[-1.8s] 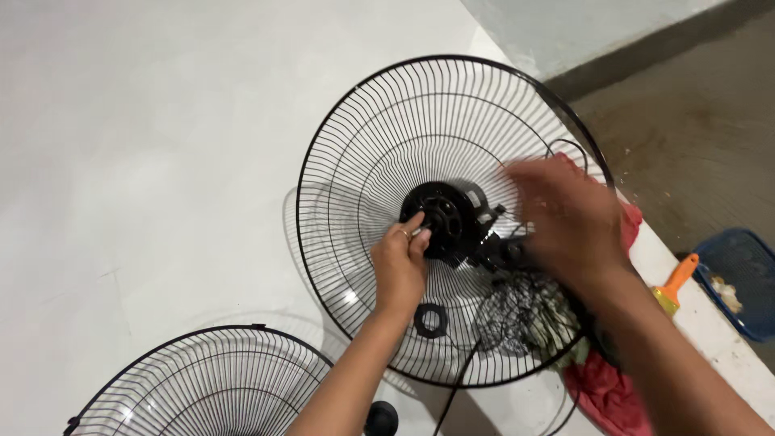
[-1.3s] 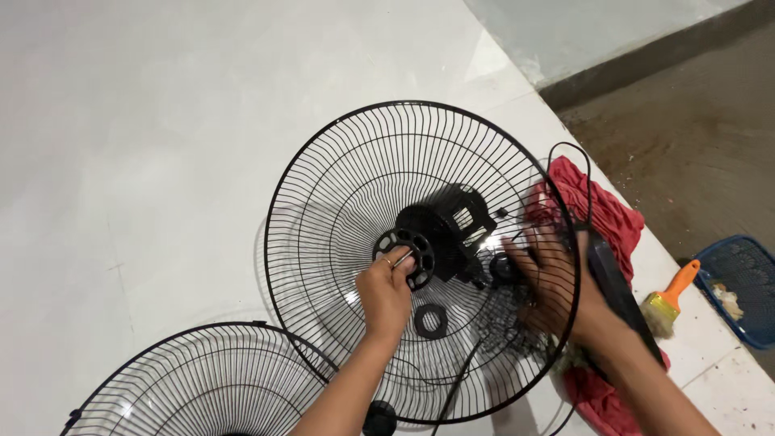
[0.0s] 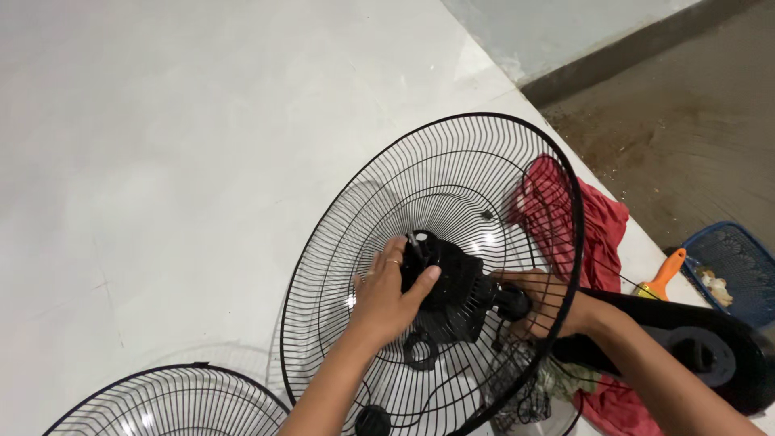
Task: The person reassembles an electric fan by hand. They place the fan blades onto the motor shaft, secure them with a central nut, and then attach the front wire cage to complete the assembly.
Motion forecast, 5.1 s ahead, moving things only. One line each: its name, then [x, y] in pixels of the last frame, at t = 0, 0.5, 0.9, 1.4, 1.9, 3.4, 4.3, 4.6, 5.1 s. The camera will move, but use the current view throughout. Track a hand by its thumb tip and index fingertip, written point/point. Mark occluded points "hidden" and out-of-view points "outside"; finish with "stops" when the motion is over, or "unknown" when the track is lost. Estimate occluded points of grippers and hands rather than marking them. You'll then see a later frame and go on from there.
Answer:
black rear wire fan cage: [429, 276] [444, 299] [449, 302] [449, 298] [452, 301] [446, 307] [451, 307] stops
black fan motor and base: [557, 315] [563, 331] [569, 329] stops
black plastic locking ring nut: [420, 351] [420, 351] [420, 351] [420, 351] [404, 398] [187, 411] [281, 366] [285, 360] [293, 359]
left hand: [437, 269]/[397, 239] [474, 335]/[412, 261] [473, 336]/[413, 257] [472, 325]/[417, 252] [473, 326]/[419, 252] [474, 342]/[404, 257] [467, 347]/[399, 256] [468, 351]/[406, 258] [471, 351]/[395, 256]
right hand: [515, 329]/[495, 272] [510, 347]/[491, 291] [523, 343]/[503, 293] [519, 349]/[504, 298] [545, 361]/[528, 307] [432, 316]/[399, 291] [421, 313]/[414, 279] [423, 322]/[423, 282] [432, 316]/[443, 278]

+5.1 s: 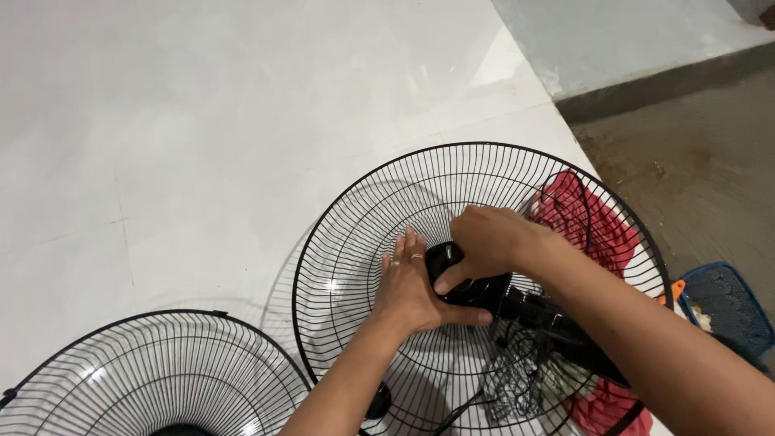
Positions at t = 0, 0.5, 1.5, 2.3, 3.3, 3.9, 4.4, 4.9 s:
black rear wire fan cage: [472, 285] [470, 286] [461, 292] [465, 309] [470, 311] [466, 308] [465, 298] [472, 310]
black plastic locking ring nut: [448, 264] [448, 267] [444, 270] [457, 298] [455, 303] [455, 302] [451, 294] [456, 301]
left hand: [487, 327]/[421, 233] [484, 327]/[424, 234] [482, 327]/[432, 239] [494, 349]/[417, 262] [499, 351]/[417, 261] [497, 354]/[419, 266] [446, 337]/[416, 257] [498, 359]/[420, 270]
right hand: [457, 290]/[470, 259] [460, 294]/[445, 253] [453, 293]/[443, 263] [470, 317]/[460, 270] [462, 328]/[457, 271] [454, 321]/[463, 278] [440, 302]/[470, 274] [458, 321]/[469, 270]

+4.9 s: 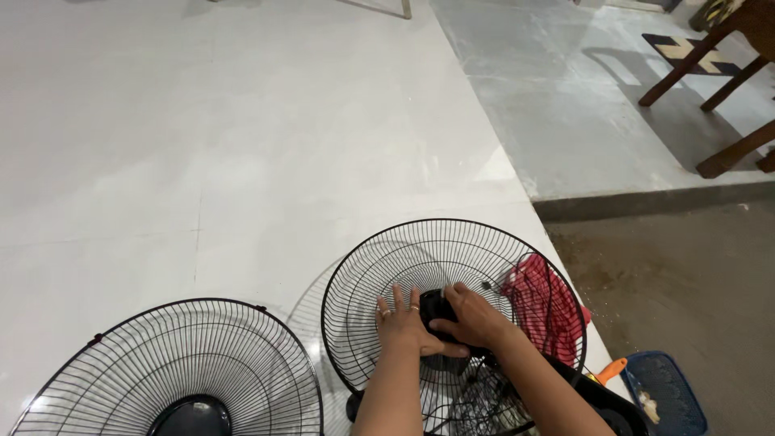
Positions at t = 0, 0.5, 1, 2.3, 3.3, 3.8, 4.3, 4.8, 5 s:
black rear wire fan cage: [449, 321] [460, 317] [458, 316] [465, 323] [463, 316] [460, 312] [465, 316] [486, 339] [484, 337]
black fan motor and base: [545, 367] [545, 367] [545, 367] [545, 367] [545, 367] [545, 367] [560, 373] [586, 416] [581, 422]
black plastic locking ring nut: [438, 306] [446, 303] [445, 301] [450, 307] [450, 300] [448, 296] [451, 301] [464, 327] [466, 323]
left hand: [464, 357]/[414, 288] [469, 356]/[418, 285] [469, 357]/[417, 288] [471, 358]/[420, 286] [441, 353]/[426, 280] [433, 350]/[422, 280] [435, 350]/[417, 302] [435, 353]/[417, 335] [440, 344]/[422, 346]
right hand: [438, 327]/[451, 292] [430, 313]/[461, 294] [431, 316]/[456, 293] [431, 316]/[461, 295] [437, 316]/[460, 296] [431, 309]/[458, 295] [434, 314]/[454, 291] [461, 335]/[467, 289] [469, 344]/[475, 314]

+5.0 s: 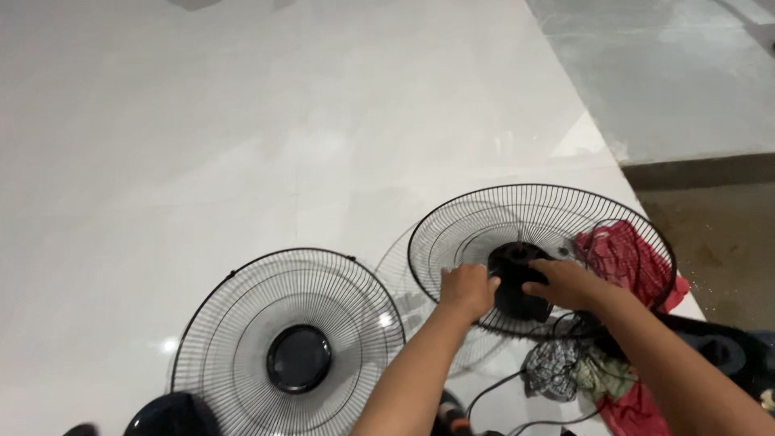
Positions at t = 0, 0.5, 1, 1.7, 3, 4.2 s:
black rear wire fan cage: [533, 260] [531, 260] [530, 255] [530, 275] [431, 280] [431, 280]
black fan motor and base: [624, 329] [616, 333] [643, 325] [613, 350] [458, 348] [458, 348]
black three-blade fan propeller: [151, 426] [151, 426] [151, 426] [151, 426] outside outside
left hand: [496, 282]/[480, 285] [456, 264]/[445, 277] [434, 273]/[428, 278] [450, 266]/[445, 277] outside outside
right hand: [525, 288]/[532, 264] [531, 279]/[544, 276] [522, 295]/[537, 287] [463, 298]/[481, 289] outside outside/[210, 391]

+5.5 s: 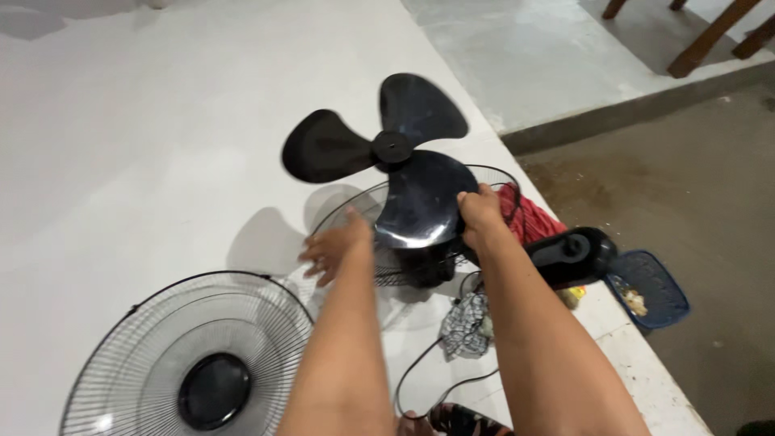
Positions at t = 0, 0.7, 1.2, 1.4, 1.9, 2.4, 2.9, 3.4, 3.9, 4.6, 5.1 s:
black rear wire fan cage: [412, 225] [425, 233] [440, 218] [449, 217] [464, 208] [470, 198] [474, 196] [475, 195] [485, 192] [486, 193] [446, 215]
black fan motor and base: [509, 262] [515, 274] [512, 282] [501, 282] [499, 270] [493, 267] [496, 266] [500, 266] [499, 273] [504, 272] [486, 280]
black three-blade fan propeller: [391, 149] [418, 188] [447, 184] [453, 190] [475, 175] [495, 180] [500, 167] [506, 168] [510, 168] [505, 171] [454, 191]
left hand: [353, 212]/[301, 240] [320, 233]/[317, 232] [337, 182]/[332, 182] [349, 177]/[341, 172] [373, 165]/[357, 158] [388, 157]/[370, 150] [389, 156]/[369, 150] [396, 154]/[377, 147] [408, 149]/[392, 142] [404, 150]/[388, 140] [365, 183]/[346, 165]
right hand: [459, 197]/[462, 185] [481, 239]/[476, 231] [514, 227]/[518, 220] [477, 184]/[478, 149] [480, 182]/[477, 155] [502, 180]/[499, 166] [511, 161]/[508, 153] [520, 165]/[517, 156] [529, 167]/[522, 161] [513, 172]/[510, 156] [463, 205]/[464, 167]

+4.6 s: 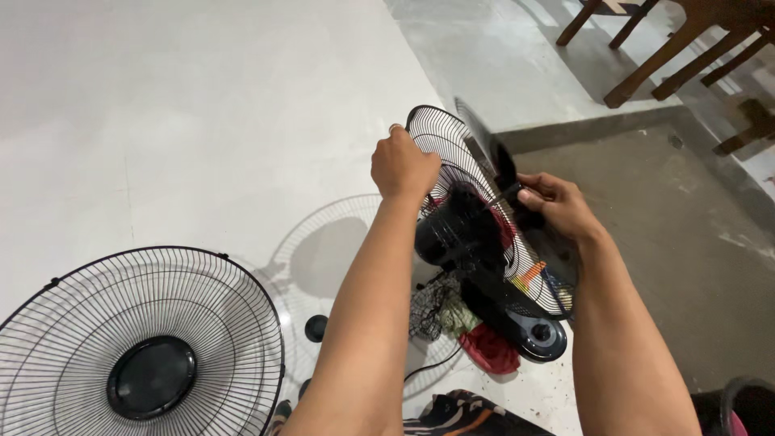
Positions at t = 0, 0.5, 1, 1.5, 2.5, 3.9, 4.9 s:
black rear wire fan cage: [487, 210] [440, 224] [405, 237] [410, 244] [421, 245] [425, 253] [420, 245]
black fan motor and base: [490, 288] [472, 292] [497, 286] [499, 286] [500, 294] [498, 282] [500, 276]
black three-blade fan propeller: [513, 191] [458, 205] [420, 208] [421, 214] [428, 212] [429, 226] [434, 213]
left hand: [423, 157]/[407, 144] [366, 183]/[346, 161] [311, 206]/[307, 200] [309, 220]/[302, 212] [317, 221]/[309, 217] [302, 197]/[306, 220] [302, 222]/[300, 230]
right hand: [520, 193]/[516, 177] [463, 219]/[467, 180] [426, 230]/[419, 191] [427, 239]/[419, 200] [443, 205]/[453, 207] [422, 249]/[442, 219] [439, 229]/[426, 190]

